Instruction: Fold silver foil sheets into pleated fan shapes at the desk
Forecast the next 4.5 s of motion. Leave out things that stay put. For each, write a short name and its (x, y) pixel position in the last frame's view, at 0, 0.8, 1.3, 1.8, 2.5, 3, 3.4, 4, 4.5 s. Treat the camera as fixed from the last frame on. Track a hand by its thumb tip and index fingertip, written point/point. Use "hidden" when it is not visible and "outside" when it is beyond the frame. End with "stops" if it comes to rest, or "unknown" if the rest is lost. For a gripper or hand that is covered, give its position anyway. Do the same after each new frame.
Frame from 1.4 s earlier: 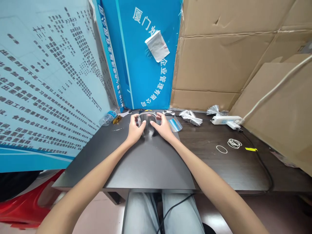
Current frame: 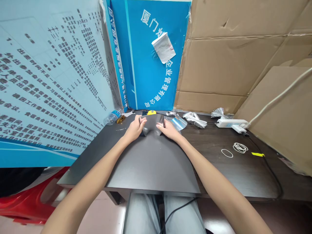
stack of silver foil sheets: (152, 122) (153, 122) (150, 126) (155, 125) (137, 119) stops
single silver foil sheet: (178, 123) (178, 123) (178, 123) (178, 123) (181, 118) (188, 118) (193, 117) (187, 121) (186, 123)
left hand: (145, 121)/(143, 119) (144, 127)/(147, 122) (141, 127)/(145, 123) (149, 121)/(147, 126) (132, 117)/(131, 117) (134, 108)/(123, 110) (161, 112)/(164, 117) (168, 122)/(164, 124) (170, 122)/(166, 124)
right hand: (157, 125)/(156, 120) (159, 125)/(157, 122) (161, 127)/(158, 127) (157, 123)/(157, 121) (167, 120)/(174, 115) (179, 116)/(180, 118) (182, 115)/(182, 115) (180, 120)/(183, 116) (178, 118)/(175, 115)

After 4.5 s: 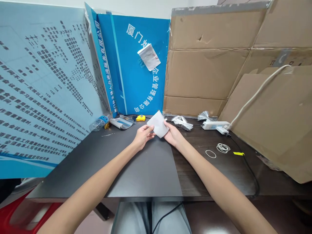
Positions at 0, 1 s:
single silver foil sheet: (158, 124) (165, 131)
left hand: (156, 126)/(153, 127) (149, 128)/(148, 128)
right hand: (163, 121)/(162, 119) (165, 130)/(165, 127)

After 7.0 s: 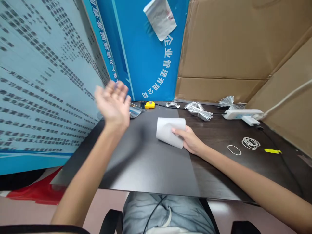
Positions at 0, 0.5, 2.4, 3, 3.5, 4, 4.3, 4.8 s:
left hand: (110, 91)/(127, 91) (170, 126)/(171, 121) (166, 127)/(164, 121) (166, 128)/(165, 122) (167, 127)/(164, 114) (166, 126)/(164, 125) stops

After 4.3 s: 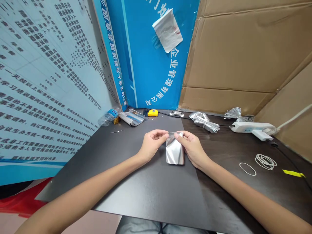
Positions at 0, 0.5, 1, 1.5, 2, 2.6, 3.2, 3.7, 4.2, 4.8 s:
single silver foil sheet: (175, 149) (175, 149) (175, 149) (174, 148) (176, 147) (176, 146) (177, 151) (181, 140) (181, 139) (181, 135)
left hand: (170, 136)/(168, 134) (170, 136)/(167, 134) (170, 136)/(167, 135) (169, 135)/(166, 135) (170, 135)/(167, 135) (168, 134)/(165, 134) (164, 140)/(170, 136) (176, 149)/(171, 149) (173, 145)/(171, 146) (169, 138)/(169, 132)
right hand: (175, 135)/(174, 135) (175, 134)/(174, 135) (176, 135)/(174, 135) (180, 133)/(180, 136) (180, 132)/(180, 133) (179, 134)/(180, 137) (178, 138)/(178, 139) (183, 134)/(182, 131) (187, 128)/(186, 128) (191, 126)/(189, 126)

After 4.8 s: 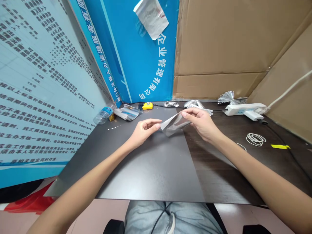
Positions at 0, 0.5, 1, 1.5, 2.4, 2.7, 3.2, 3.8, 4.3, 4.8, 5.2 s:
single silver foil sheet: (174, 124) (169, 124) (165, 137) (164, 137) (164, 136) stops
left hand: (162, 128)/(162, 122) (157, 130)/(161, 128) (154, 143)/(159, 145) (150, 145)/(159, 138) (146, 146)/(159, 141) (148, 147)/(161, 136) (149, 147)/(163, 136) (149, 148)/(163, 138) stops
right hand: (182, 114)/(181, 114) (179, 124)/(178, 123) (178, 145)/(173, 147) (180, 144)/(175, 146) (177, 147)/(173, 146) (163, 157)/(161, 149) (163, 156)/(159, 147) (171, 151)/(170, 148) (170, 151)/(167, 145) stops

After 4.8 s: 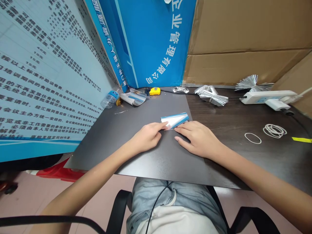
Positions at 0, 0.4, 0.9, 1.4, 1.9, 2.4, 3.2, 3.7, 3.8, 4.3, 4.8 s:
left hand: (157, 133)/(170, 125) (156, 133)/(168, 124) (153, 134)/(166, 123) (154, 134)/(167, 123) (158, 133)/(168, 128) (168, 133)/(172, 130) (167, 133)/(173, 129) (167, 134)/(173, 130) (167, 134)/(173, 129) (161, 130)/(172, 130) (156, 130)/(170, 131)
right hand: (178, 137)/(174, 131) (177, 137)/(175, 131) (177, 138)/(175, 131) (178, 138)/(175, 131) (178, 138)/(176, 131) (182, 137)/(181, 131) (182, 138)/(182, 133) (183, 137)/(182, 133) (182, 138)/(182, 133) (182, 137)/(182, 133) (182, 137)/(180, 132)

